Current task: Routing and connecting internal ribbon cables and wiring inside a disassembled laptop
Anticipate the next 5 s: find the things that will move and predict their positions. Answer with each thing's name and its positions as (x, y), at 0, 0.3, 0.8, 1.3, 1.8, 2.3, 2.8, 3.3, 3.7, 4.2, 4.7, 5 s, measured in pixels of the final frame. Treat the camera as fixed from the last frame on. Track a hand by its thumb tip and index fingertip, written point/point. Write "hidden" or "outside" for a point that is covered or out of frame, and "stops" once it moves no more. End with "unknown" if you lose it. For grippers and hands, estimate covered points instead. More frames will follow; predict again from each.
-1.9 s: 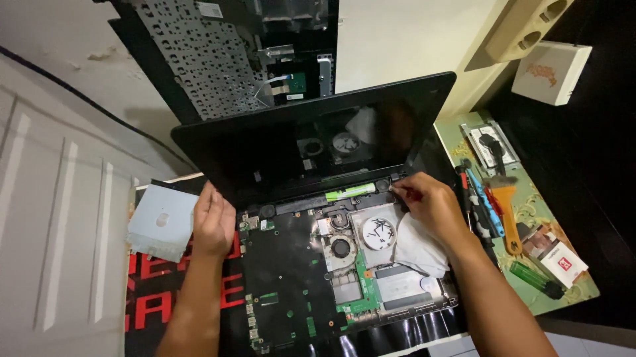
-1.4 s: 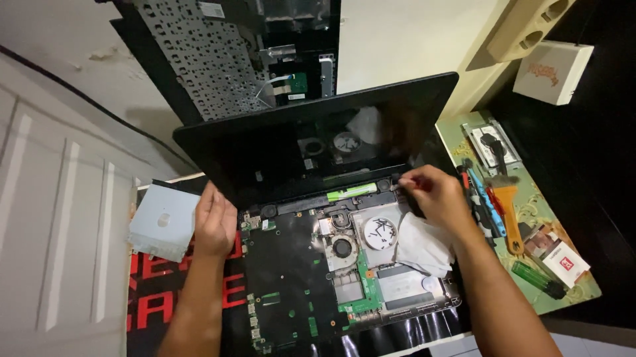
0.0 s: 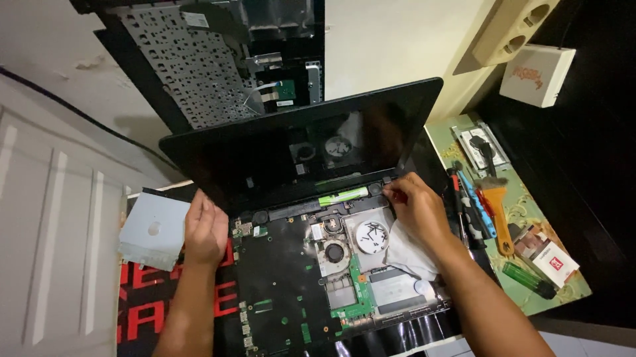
small red screwdriver: (399, 196) (400, 195) (400, 194) (402, 194) (416, 190) (426, 169) (415, 171) (418, 170) (416, 171) (413, 171) (421, 171) (409, 194)
right hand: (384, 197)/(385, 192) (384, 199)/(388, 192) (387, 199)/(387, 189) (391, 199)/(387, 187) (396, 193)/(396, 180) (430, 165)/(436, 154) (413, 166)/(423, 160) (416, 166)/(425, 159) (413, 166)/(422, 160) (412, 167)/(421, 160) (420, 168)/(422, 158) (388, 201)/(388, 189)

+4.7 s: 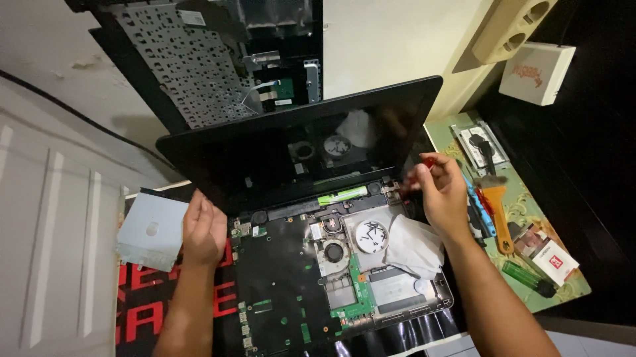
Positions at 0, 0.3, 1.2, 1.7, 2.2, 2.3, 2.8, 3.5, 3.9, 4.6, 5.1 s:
small red screwdriver: (420, 170) (409, 193) (398, 192) (419, 182) (403, 191) (402, 192) (409, 187) (398, 191) stops
right hand: (420, 167)/(422, 157) (387, 200)/(387, 188) (386, 200)/(384, 192) (396, 189)/(397, 180) (388, 198)/(385, 189) (388, 198)/(384, 188) (391, 193)/(391, 186) (388, 198)/(382, 189) (384, 198)/(384, 191) (384, 197)/(385, 190) (389, 196)/(389, 188)

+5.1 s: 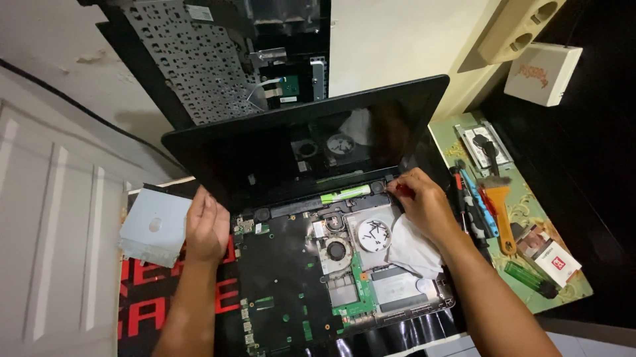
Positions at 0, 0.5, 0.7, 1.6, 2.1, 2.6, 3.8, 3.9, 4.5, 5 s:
small red screwdriver: (403, 190) (401, 193) (399, 194) (397, 198) (401, 195) (402, 195) (416, 169) stops
right hand: (392, 195)/(392, 187) (390, 195)/(392, 190) (389, 197)/(392, 192) (391, 205)/(391, 193) (390, 203)/(389, 194) (391, 199)/(386, 190) (407, 172)/(421, 155) (406, 171)/(421, 156) (405, 172)/(418, 157) (404, 173)/(416, 157)

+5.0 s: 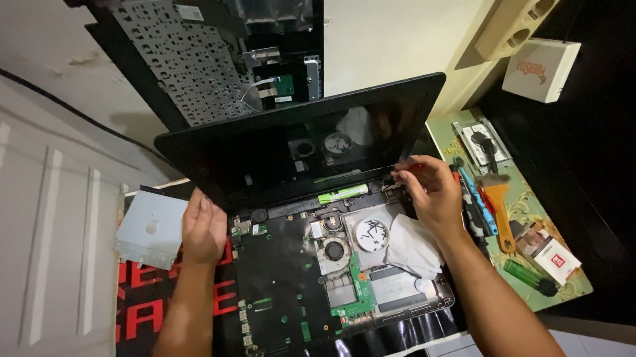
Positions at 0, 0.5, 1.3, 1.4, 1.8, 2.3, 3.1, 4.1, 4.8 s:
small red screwdriver: (411, 169) (405, 166) (401, 172) (398, 171) (395, 169) stops
right hand: (401, 173)/(412, 157) (395, 172)/(406, 154) (397, 174)/(394, 154) (392, 177)/(392, 158) (393, 175)/(393, 155) (383, 179)/(377, 168) (396, 171)/(387, 154) (392, 173)/(387, 157) (391, 176)/(384, 159)

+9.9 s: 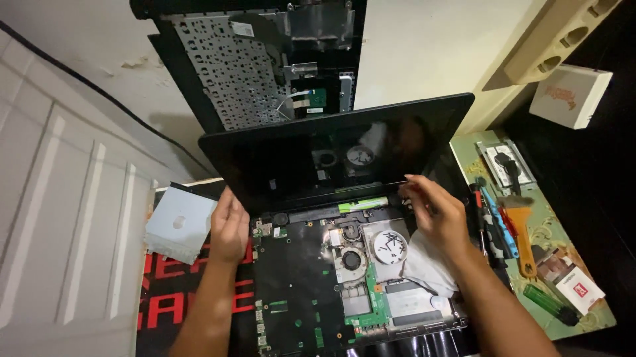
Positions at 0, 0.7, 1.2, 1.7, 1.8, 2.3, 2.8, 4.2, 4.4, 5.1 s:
left hand: (235, 208)/(234, 189) (231, 208)/(230, 189) (232, 205)/(230, 184) (234, 203)/(233, 180) (233, 206)/(233, 184) (235, 201)/(234, 176) (234, 204)/(233, 182) (235, 203)/(233, 179) (235, 202)/(233, 179) (233, 206)/(231, 185)

